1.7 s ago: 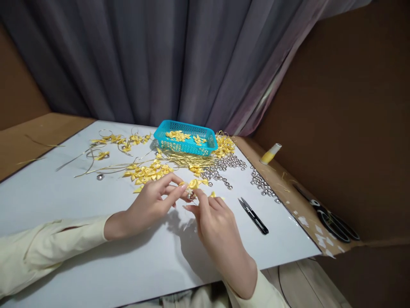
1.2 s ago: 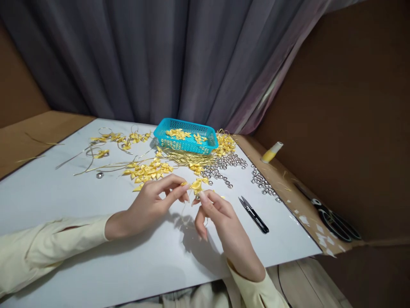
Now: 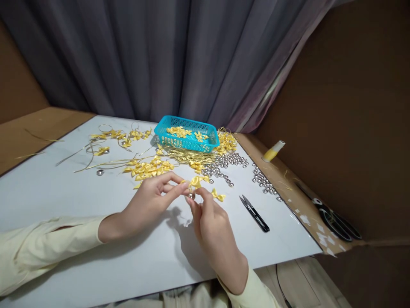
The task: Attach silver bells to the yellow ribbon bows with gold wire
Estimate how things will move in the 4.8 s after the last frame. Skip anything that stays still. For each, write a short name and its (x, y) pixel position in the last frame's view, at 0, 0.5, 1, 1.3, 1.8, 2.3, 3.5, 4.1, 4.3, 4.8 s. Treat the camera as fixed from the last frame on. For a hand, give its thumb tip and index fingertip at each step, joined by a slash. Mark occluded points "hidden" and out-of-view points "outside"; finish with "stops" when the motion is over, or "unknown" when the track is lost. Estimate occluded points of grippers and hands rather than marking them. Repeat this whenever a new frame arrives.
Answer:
yellow ribbon bow with silver bell: (193, 187) (196, 187) (193, 187) (194, 189) (196, 195) (195, 188) (195, 198) (184, 185) (187, 186) (187, 196)
left hand: (190, 185)/(188, 193) (190, 185)/(189, 191) (191, 183)/(186, 191) (191, 185)/(187, 192) (189, 192)/(190, 199) (189, 185)/(188, 192) (192, 194)/(188, 204) (185, 178)/(180, 195) (185, 179)/(188, 181) (185, 192)/(191, 190)
right hand: (193, 200)/(190, 193) (201, 189)/(201, 204) (216, 186)/(211, 179) (227, 160)/(231, 154) (221, 155)/(218, 155) (205, 192)/(197, 177) (197, 197)/(205, 204) (189, 189)/(192, 194) (189, 185)/(194, 198) (209, 183)/(207, 191)

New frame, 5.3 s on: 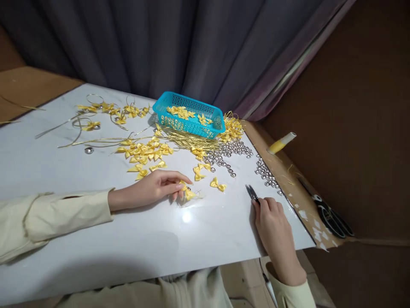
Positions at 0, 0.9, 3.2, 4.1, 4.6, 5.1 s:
yellow ribbon bow with silver bell: (187, 192) (177, 202) (176, 196) (173, 194) (172, 190) (172, 190)
black thread snips: (254, 196) (222, 216) (191, 200) (185, 196) (236, 202) (280, 203)
left hand: (185, 186)/(192, 187) (184, 196)/(183, 199) (170, 192)/(164, 196) (169, 192)/(168, 196) (136, 140)/(132, 151) unknown
right hand: (255, 202)/(254, 206) (210, 218)/(217, 218) (187, 205)/(190, 212) (180, 200)/(182, 210) (228, 199)/(227, 200) (278, 204)/(276, 202)

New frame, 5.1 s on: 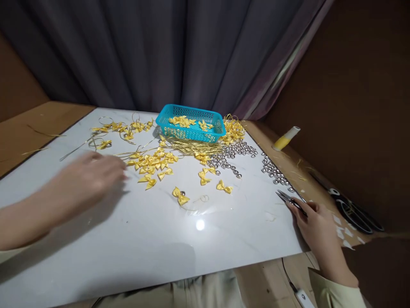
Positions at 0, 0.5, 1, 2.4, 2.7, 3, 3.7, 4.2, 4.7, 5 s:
yellow ribbon bow with silver bell: (181, 196) (188, 199) (193, 204) (187, 218) (188, 225) (185, 210) (187, 195) (184, 187) (184, 194) (180, 193)
black thread snips: (291, 201) (295, 210) stops
right hand: (290, 202)/(289, 201) (212, 223)/(218, 202) (196, 207)/(192, 213) (190, 219)/(184, 227) (192, 218)/(193, 222) (215, 216)/(219, 223) (230, 197)/(234, 204) (249, 183)/(245, 190) (200, 155)/(200, 148) (204, 154)/(202, 148)

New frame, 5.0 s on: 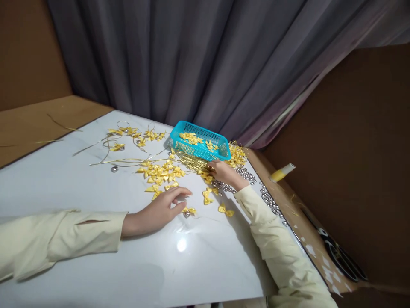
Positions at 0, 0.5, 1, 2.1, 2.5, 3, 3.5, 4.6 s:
gold wire strand: (206, 169) (213, 160) (189, 189) (185, 196) (192, 198) (190, 211) (192, 224) (188, 245)
left hand: (187, 203)/(191, 197) (187, 199)/(192, 200) (192, 192)/(192, 205) (183, 184)/(183, 183) (190, 205)/(191, 209) (188, 202)/(187, 205) (186, 227)/(181, 234) (185, 252)/(182, 252)
right hand: (207, 173)/(206, 167) (212, 160)/(212, 156) (186, 200)/(193, 192) (193, 207)/(187, 211) (200, 195)/(196, 194) (204, 203)/(204, 206) (201, 233)/(197, 235) (195, 250)/(196, 254)

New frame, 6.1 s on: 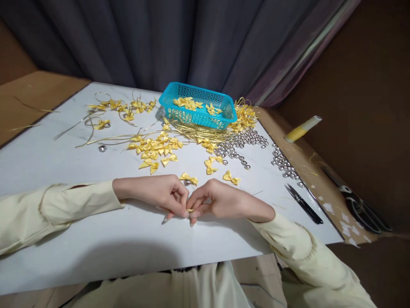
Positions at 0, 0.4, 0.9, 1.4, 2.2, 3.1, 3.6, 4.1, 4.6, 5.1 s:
left hand: (190, 218)/(175, 215) (189, 216)/(175, 213) (191, 221)/(178, 218) (187, 219)/(179, 224) (186, 224)/(182, 224) (187, 219)/(182, 223) (188, 219)/(183, 225) (188, 220)/(182, 223) (188, 212)/(185, 216) (186, 207)/(186, 216)
right hand: (191, 219)/(185, 218) (193, 212)/(185, 216) (195, 211)/(188, 220) (198, 213)/(191, 225) (199, 215)/(192, 222) (200, 217)/(186, 216) (198, 217)/(188, 217) (198, 219)/(187, 220) (198, 209)/(190, 213) (196, 208)/(191, 214)

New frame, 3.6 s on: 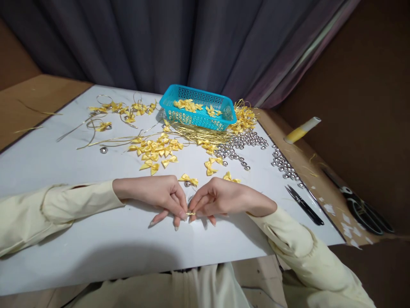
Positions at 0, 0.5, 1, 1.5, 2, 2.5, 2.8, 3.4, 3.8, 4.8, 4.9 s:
gold wire strand: (190, 214) (189, 214) (191, 208) (190, 207) (193, 202) (192, 197) (191, 198) (191, 197) (196, 186) (201, 182) (201, 183)
left hand: (188, 219)/(183, 225) (188, 220)/(182, 223) (188, 212)/(186, 216) (186, 207)/(186, 216) (189, 196)/(187, 205) (186, 194)/(184, 205) (188, 195)/(184, 207) (189, 194)/(185, 205) (192, 169)/(190, 173) (188, 176)/(192, 176) (187, 178)/(194, 179)
right hand: (198, 217)/(188, 217) (198, 219)/(187, 220) (198, 209)/(190, 213) (196, 208)/(192, 214) (195, 202)/(193, 208) (193, 198)/(193, 203) (199, 199)/(192, 204) (200, 196)/(192, 204) (202, 185)/(197, 192) (208, 181)/(200, 189) (208, 182)/(199, 189)

